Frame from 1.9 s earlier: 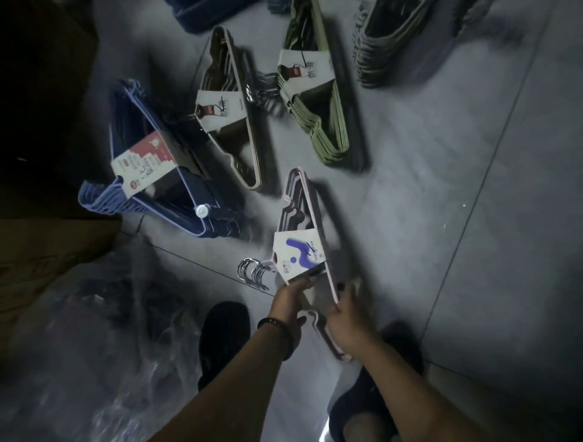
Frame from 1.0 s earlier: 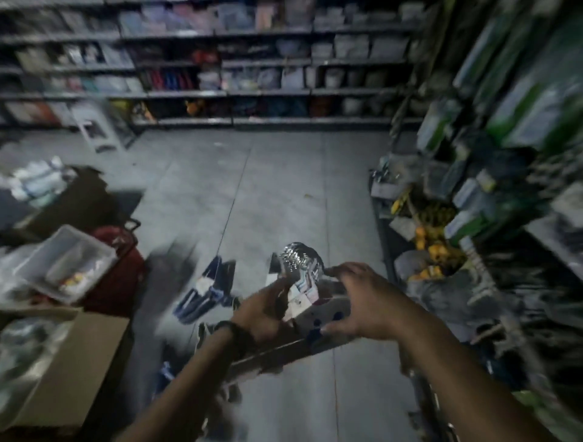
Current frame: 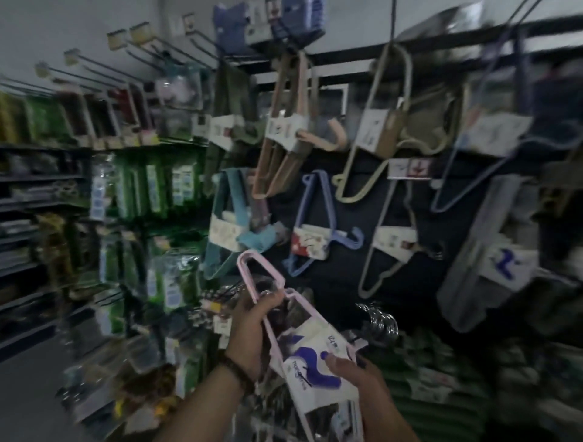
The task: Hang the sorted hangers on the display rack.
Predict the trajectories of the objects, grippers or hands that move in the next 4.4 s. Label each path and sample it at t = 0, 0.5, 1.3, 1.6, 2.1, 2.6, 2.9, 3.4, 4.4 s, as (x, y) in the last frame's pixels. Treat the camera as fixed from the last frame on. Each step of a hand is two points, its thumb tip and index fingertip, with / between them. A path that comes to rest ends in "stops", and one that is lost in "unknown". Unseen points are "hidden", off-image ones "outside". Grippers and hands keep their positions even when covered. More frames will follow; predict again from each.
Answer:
pink hanger bundle with white and purple label: (314, 365) (436, 339) (491, 308) (548, 306) (564, 284) (559, 280) (552, 280) (526, 270) (550, 280)
left hand: (285, 297)/(280, 295) (438, 265)/(416, 256) (433, 240)/(435, 231) (500, 223)/(532, 206) (485, 216)/(502, 210) (526, 215)/(539, 207) (506, 216)/(532, 203) (495, 215)/(523, 206) (554, 231)/(572, 191)
right hand: (322, 369)/(326, 361) (467, 298)/(482, 296) (513, 258)/(514, 239) (564, 252)/(557, 236) (580, 237)/(578, 221) (576, 247)/(577, 227) (574, 242)/(578, 219) (543, 228)/(546, 217) (567, 231)/(565, 224)

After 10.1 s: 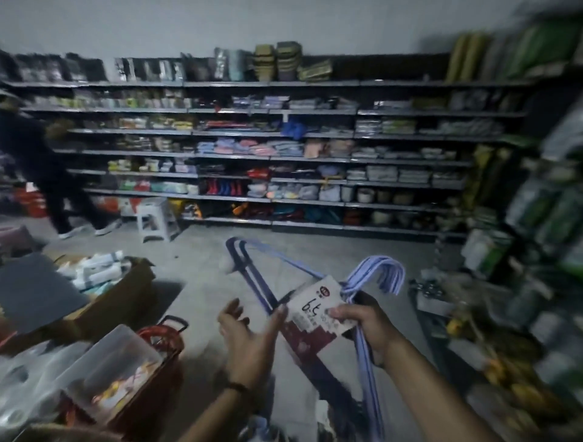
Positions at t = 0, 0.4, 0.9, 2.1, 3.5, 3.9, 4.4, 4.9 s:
blue hanger bundle with red and white label: (314, 317) (421, 349) outside hidden outside outside outside outside
left hand: (280, 307)/(246, 299) (393, 304)/(384, 276) outside outside outside outside outside unknown
right hand: (323, 321)/(322, 305) (436, 350)/(423, 351) outside unknown

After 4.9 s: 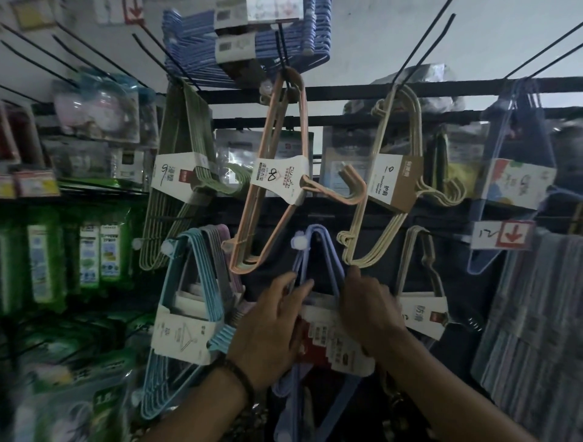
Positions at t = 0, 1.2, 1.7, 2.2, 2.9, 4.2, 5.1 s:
blue hanger bundle with red and white label: (330, 339) (304, 316) stops
left hand: (306, 319)/(307, 279) outside unknown
right hand: (346, 286)/(348, 284) outside unknown

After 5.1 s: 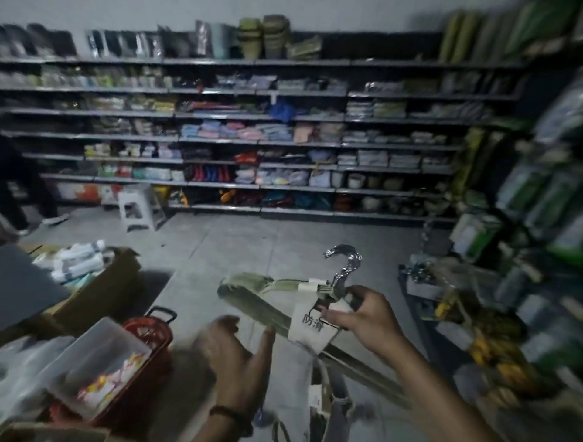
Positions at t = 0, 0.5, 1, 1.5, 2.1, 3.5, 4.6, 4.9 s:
green hanger bundle with white label: (316, 319) (475, 338) hidden hidden hidden hidden hidden hidden
left hand: (278, 330)/(241, 322) (419, 275)/(426, 296) unknown
right hand: (321, 317)/(334, 306) (520, 367)/(509, 362) unknown

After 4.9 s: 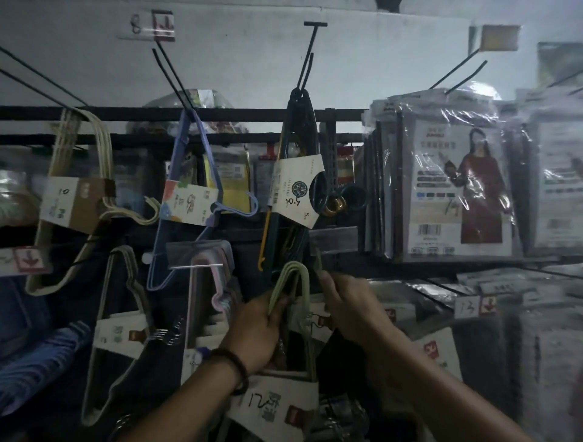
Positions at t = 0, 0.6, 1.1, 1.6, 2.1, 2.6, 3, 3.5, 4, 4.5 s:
green hanger bundle with white label: (281, 401) (331, 371) (334, 364) (329, 346) (318, 323) (320, 328) hidden hidden hidden hidden
left hand: (285, 296)/(292, 308) (316, 311)/(301, 263) (312, 332)/(304, 272) (323, 349)/(322, 301) (311, 350)/(312, 317) outside unknown
right hand: (319, 272)/(325, 298) (334, 310)/(335, 299) (344, 306)/(347, 287) (337, 293)/(341, 291) (330, 286)/(332, 276) (241, 392)/(249, 387) unknown

